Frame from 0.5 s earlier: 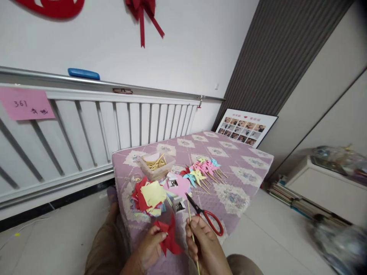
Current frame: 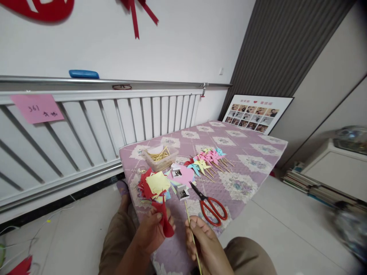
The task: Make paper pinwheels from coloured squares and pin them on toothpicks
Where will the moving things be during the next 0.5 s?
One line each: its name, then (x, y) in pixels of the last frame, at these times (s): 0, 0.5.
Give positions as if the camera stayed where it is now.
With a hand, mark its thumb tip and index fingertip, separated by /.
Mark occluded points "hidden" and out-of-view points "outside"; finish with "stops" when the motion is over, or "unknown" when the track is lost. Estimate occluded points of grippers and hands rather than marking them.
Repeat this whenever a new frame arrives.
thin wooden stick: (193, 239) (184, 241)
right hand: (190, 217)/(185, 226) (178, 219)/(179, 229)

